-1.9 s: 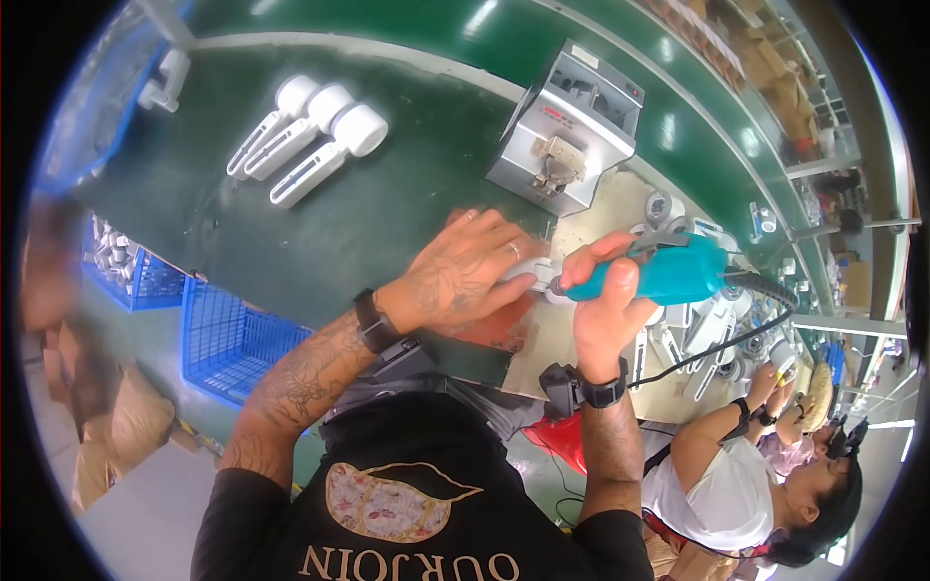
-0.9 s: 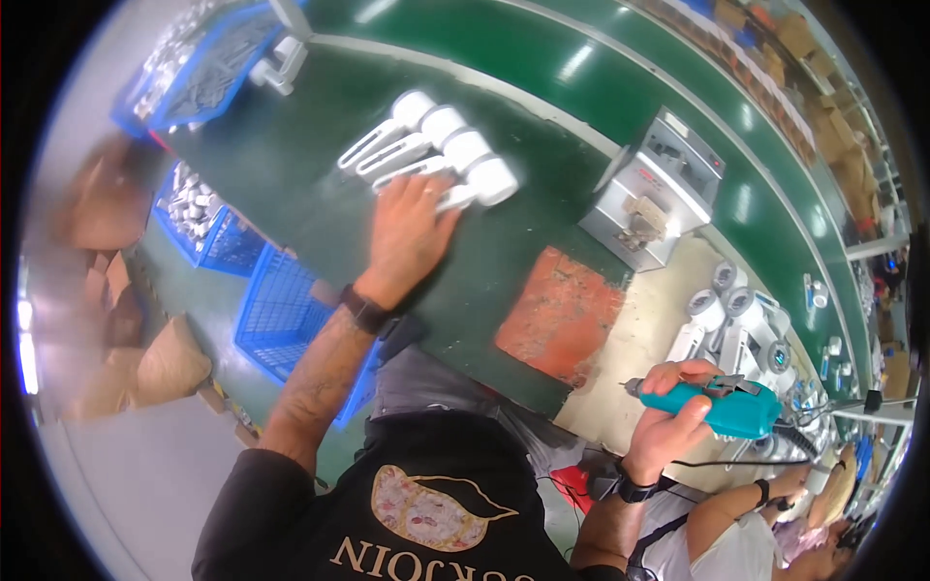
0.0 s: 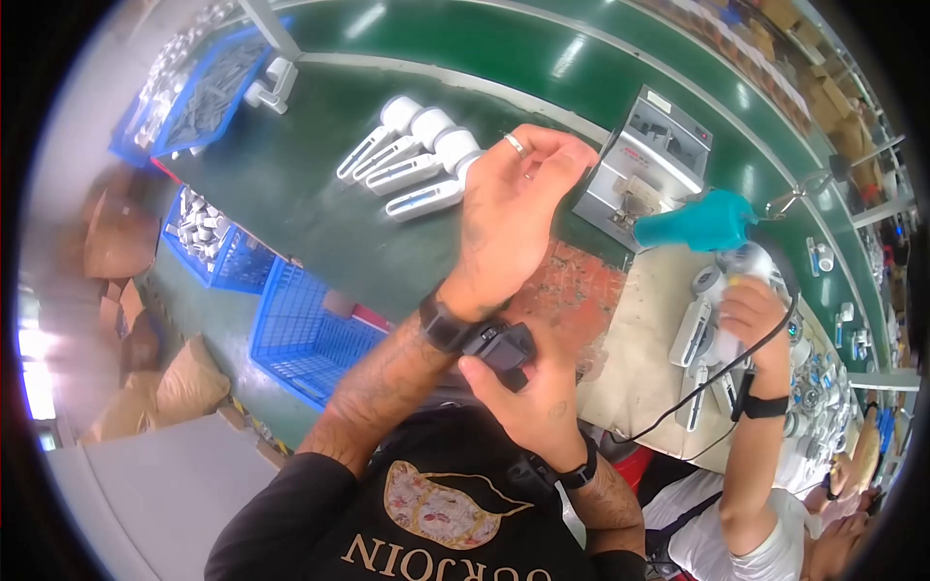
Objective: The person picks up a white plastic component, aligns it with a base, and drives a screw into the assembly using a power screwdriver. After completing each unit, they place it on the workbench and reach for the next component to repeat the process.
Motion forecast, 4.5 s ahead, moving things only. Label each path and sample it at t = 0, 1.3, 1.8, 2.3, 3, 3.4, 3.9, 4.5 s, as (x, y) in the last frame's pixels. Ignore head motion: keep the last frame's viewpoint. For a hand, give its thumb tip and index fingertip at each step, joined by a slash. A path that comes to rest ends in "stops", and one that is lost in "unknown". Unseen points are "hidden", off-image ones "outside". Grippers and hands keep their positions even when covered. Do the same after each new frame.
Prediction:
teal power screwdriver: (695, 225) (695, 225) (695, 225) (740, 347) (750, 408) (728, 330) (695, 280) (691, 279)
white plastic handheld unit: hidden hidden hidden hidden (661, 304) (607, 321) (607, 326) (608, 330)
left hand: (573, 155)/(586, 155) (602, 222)/(596, 220) (566, 189)/(570, 207) (636, 278)/(629, 278) (649, 322)/(648, 295) (597, 328)/(605, 304) (606, 339)/(614, 305) (599, 340)/(597, 313)
right hand: (469, 364)/(494, 326) (476, 376)/(500, 334) (519, 378)/(541, 342) (669, 332)/(690, 296) (707, 417)/(710, 371) (737, 369)/(708, 308) (716, 328)/(686, 265) (708, 320)/(680, 263)

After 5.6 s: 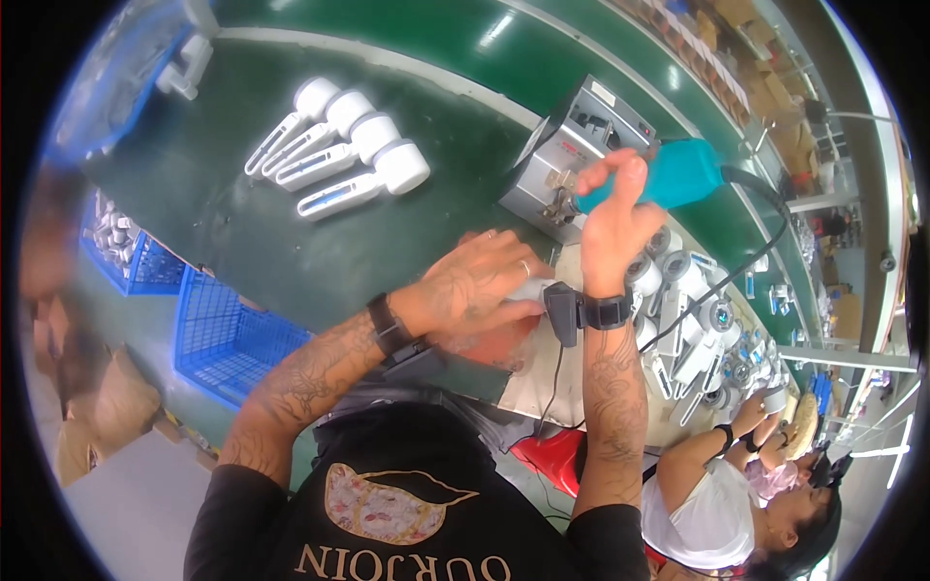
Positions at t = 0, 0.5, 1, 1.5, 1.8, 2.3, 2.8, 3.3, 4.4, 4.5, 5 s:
teal power screwdriver: (657, 179) (664, 269) (651, 268) (673, 231) (658, 172) (659, 295) (650, 304) (661, 341) (661, 423) (654, 418) (644, 393)
white plastic handheld unit: (318, 134) (318, 134) (318, 134) (318, 134) (318, 134) (318, 134) (318, 134) (318, 134) (286, 110) (279, 112) (279, 112)
white plastic handheld unit: (341, 154) (341, 154) (341, 154) (341, 154) (341, 154) (341, 154) (341, 154) (341, 154) (334, 97) (320, 104) (320, 104)
white plastic handheld unit: (368, 183) (368, 183) (368, 183) (368, 183) (368, 183) (368, 183) (368, 183) (368, 183) (335, 146) (313, 134) (313, 134)
white plastic handheld unit: (527, 292) (539, 295) (537, 294) (537, 297) (527, 297) (539, 295) (539, 294) (543, 328) (356, 177) (338, 187) (362, 154)
left hand: (535, 309)/(543, 275) (532, 310)/(541, 278) (536, 309)/(539, 279) (530, 311)/(542, 279) (533, 310)/(540, 278) (528, 300)/(544, 277) (525, 304)/(529, 278) (512, 331)/(535, 316) (379, 161)/(348, 110) (357, 193)/(326, 151) (404, 157)/(373, 120)
right hand: (640, 161)/(612, 159) (647, 251)/(619, 230) (633, 253)/(607, 246) (655, 204)/(619, 192) (633, 150)/(605, 153) (651, 286)/(618, 255) (626, 294)/(600, 275) (666, 337)/(619, 307) (664, 436)/(629, 382) (655, 434)/(622, 379) (649, 407)/(611, 354)

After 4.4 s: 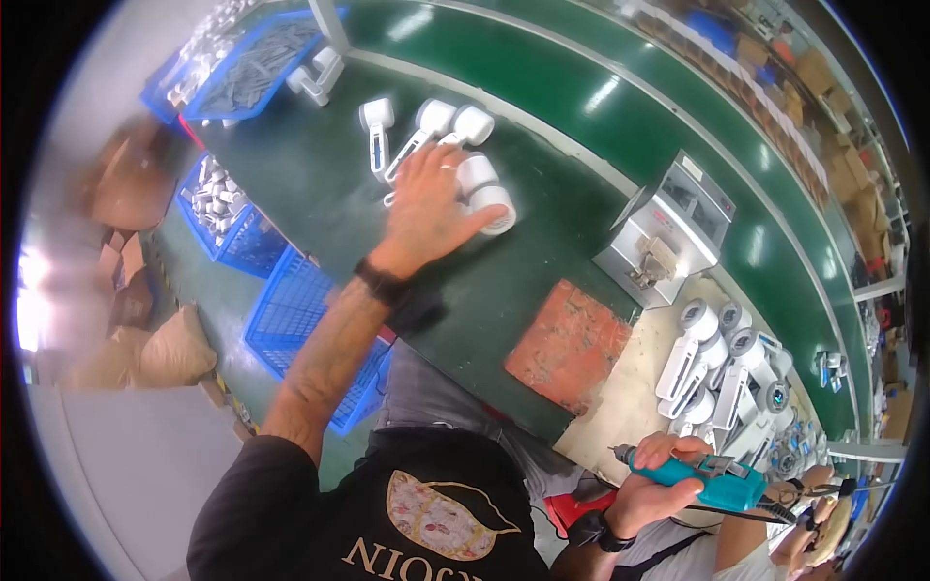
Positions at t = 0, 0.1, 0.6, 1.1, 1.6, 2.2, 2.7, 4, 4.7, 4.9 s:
teal power screwdriver: (700, 481) (695, 475) (692, 446) (697, 459) (693, 458) (680, 456) (685, 450) (687, 503) (737, 462) (775, 353)
white plastic handheld unit: (468, 176) (453, 161) (453, 161) (471, 155) (477, 160) (489, 163) (483, 161) (464, 153) stops
white plastic handheld unit: (475, 208) (455, 214) (476, 190) (487, 182) stops
white plastic handheld unit: (737, 375) (737, 375) (737, 375) (737, 375) (737, 375) (737, 375) (737, 375) (737, 375) (623, 362) (609, 360)
left hand: (494, 200)/(474, 149) (469, 225)/(447, 181) (515, 202)/(492, 163) (476, 173)/(463, 158) (466, 183)/(459, 170) (463, 183)/(458, 170) (469, 185)/(462, 171) (736, 385)/(718, 365) (614, 360)/(618, 343) (603, 360)/(615, 337)
right hand: (700, 493)/(679, 441) (692, 489)/(673, 436) (693, 458)/(668, 409) (698, 471)/(676, 421) (690, 471)/(669, 421) (659, 463)/(645, 417) (678, 464)/(658, 410) (665, 515)/(659, 460) (735, 472)/(714, 412) (781, 341)/(749, 304)

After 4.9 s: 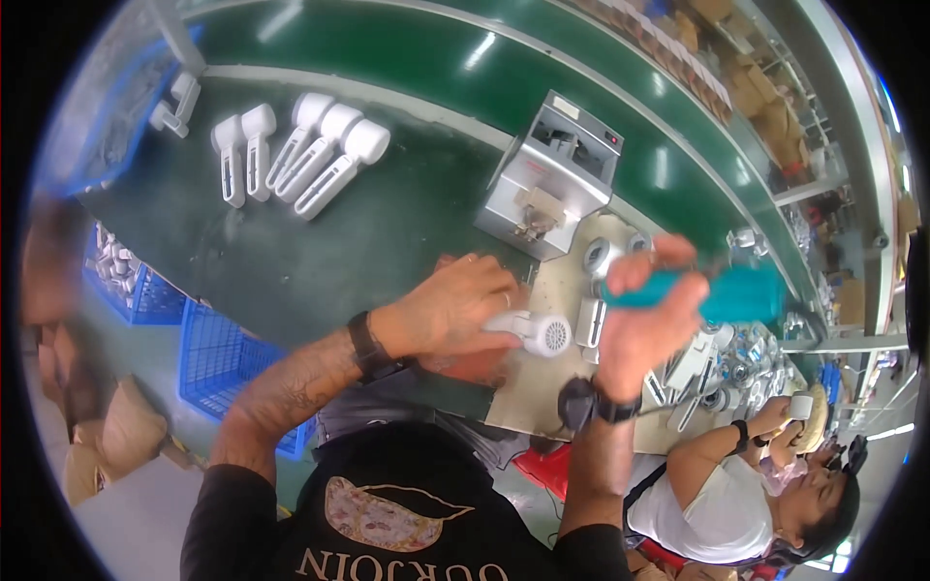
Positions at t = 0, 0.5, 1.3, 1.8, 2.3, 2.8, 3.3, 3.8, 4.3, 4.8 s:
teal power screwdriver: (697, 293) (626, 193) (627, 293) (620, 284) (627, 196) (638, 319) (622, 324) (634, 345) (662, 462) (669, 490)
white plastic handheld unit: (517, 327) (510, 323) (520, 323) (522, 320) (517, 317) (522, 317) (515, 317) (530, 348) (356, 181) (356, 181)
left hand: (512, 328)/(519, 301) (517, 340)/(529, 298) (512, 336)/(522, 297) (516, 334)/(520, 299) (513, 326)/(525, 299) (508, 323)/(523, 296) (507, 324)/(525, 296) (499, 349)/(513, 328) (440, 220)/(431, 203) (683, 323)/(655, 292)
right hand: (702, 282)/(657, 245) (596, 173)/(576, 172) (603, 282)/(582, 260) (594, 272)/(572, 269) (598, 170)/(576, 174) (623, 313)/(593, 278) (593, 315)/(575, 295) (628, 345)/(587, 319) (652, 482)/(628, 425) (651, 512)/(632, 451)

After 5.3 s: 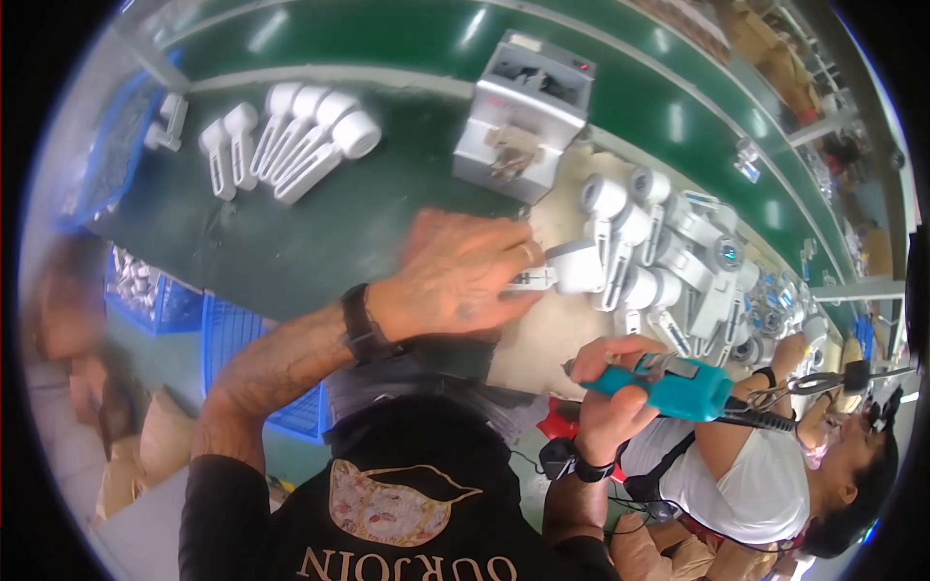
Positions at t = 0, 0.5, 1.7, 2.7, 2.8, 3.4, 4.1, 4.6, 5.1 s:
teal power screwdriver: (660, 388) (614, 290) (590, 271) (595, 267) (595, 265) (591, 92) (615, 199) (602, 213) (605, 214)
white plastic handheld unit: (546, 273) (480, 281) (473, 287) (474, 283) (475, 282) (473, 261) (487, 257) stops
left hand: (531, 297)/(531, 265) (487, 306)/(493, 274) (480, 311)/(476, 283) (483, 308)/(486, 271) (483, 307)/(487, 270) (499, 290)/(497, 253) (497, 282)/(505, 240) stops
right hand: (634, 403)/(616, 338) (613, 313)/(563, 231) (581, 280)/(540, 211) (577, 273)/(540, 211) (576, 273)/(539, 211) (560, 70)/(539, 85) (586, 183)/(563, 174) (567, 203)/(555, 181) (572, 202)/(556, 185)

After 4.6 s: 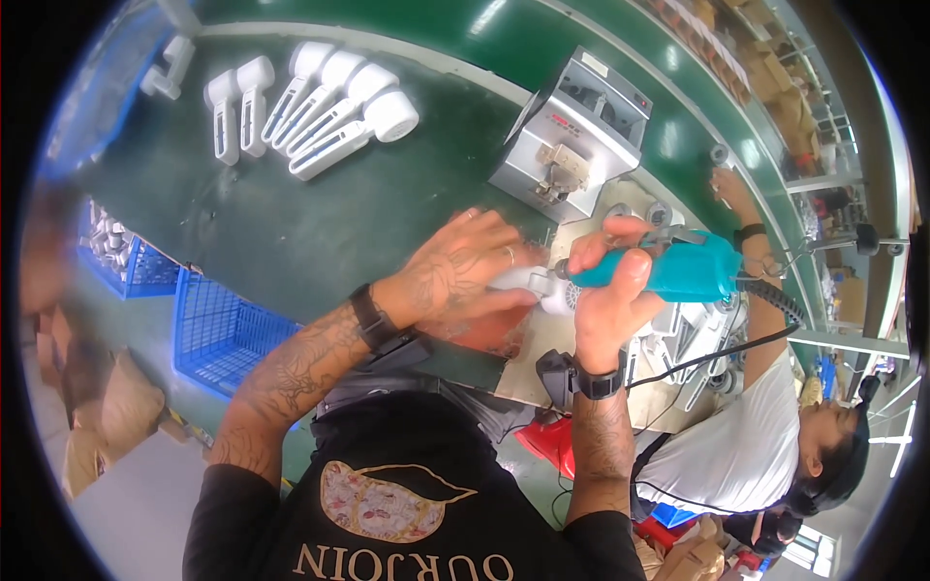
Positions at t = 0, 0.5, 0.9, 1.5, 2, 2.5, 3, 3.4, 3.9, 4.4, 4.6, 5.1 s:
teal power screwdriver: (660, 269) (661, 269) (654, 261) (653, 239) (657, 151) (672, 301) (653, 296) (645, 291) (682, 425) (682, 455) (673, 468) (669, 426)
white plastic handheld unit: (533, 283) (534, 284) (533, 283) (532, 283) (523, 286) (535, 286) (534, 284) (536, 284) (448, 201) (448, 184) stops
white plastic handheld unit: hidden hidden hidden hidden hidden hidden hidden hidden (672, 282) (672, 282) (669, 278) (571, 303)
left hand: (526, 298)/(536, 258) (526, 298)/(535, 257) (526, 302)/(524, 264) (529, 299)/(530, 260) (519, 284)/(533, 263) (517, 283)/(534, 262) (516, 283)/(531, 261) (515, 284)/(533, 261) (410, 217)/(400, 190) (682, 298)/(652, 269) (686, 292)/(663, 256) (543, 313)/(554, 284)
right hand: (639, 258)/(615, 222) (642, 257)/(614, 225) (636, 251)/(607, 224) (627, 220)/(600, 217) (634, 125)/(607, 129) (664, 298)/(628, 251) (628, 289)/(600, 261) (614, 287)/(592, 270) (689, 458)/(654, 391) (664, 480)/(644, 415) (646, 489)/(635, 426) (648, 447)/(617, 382)

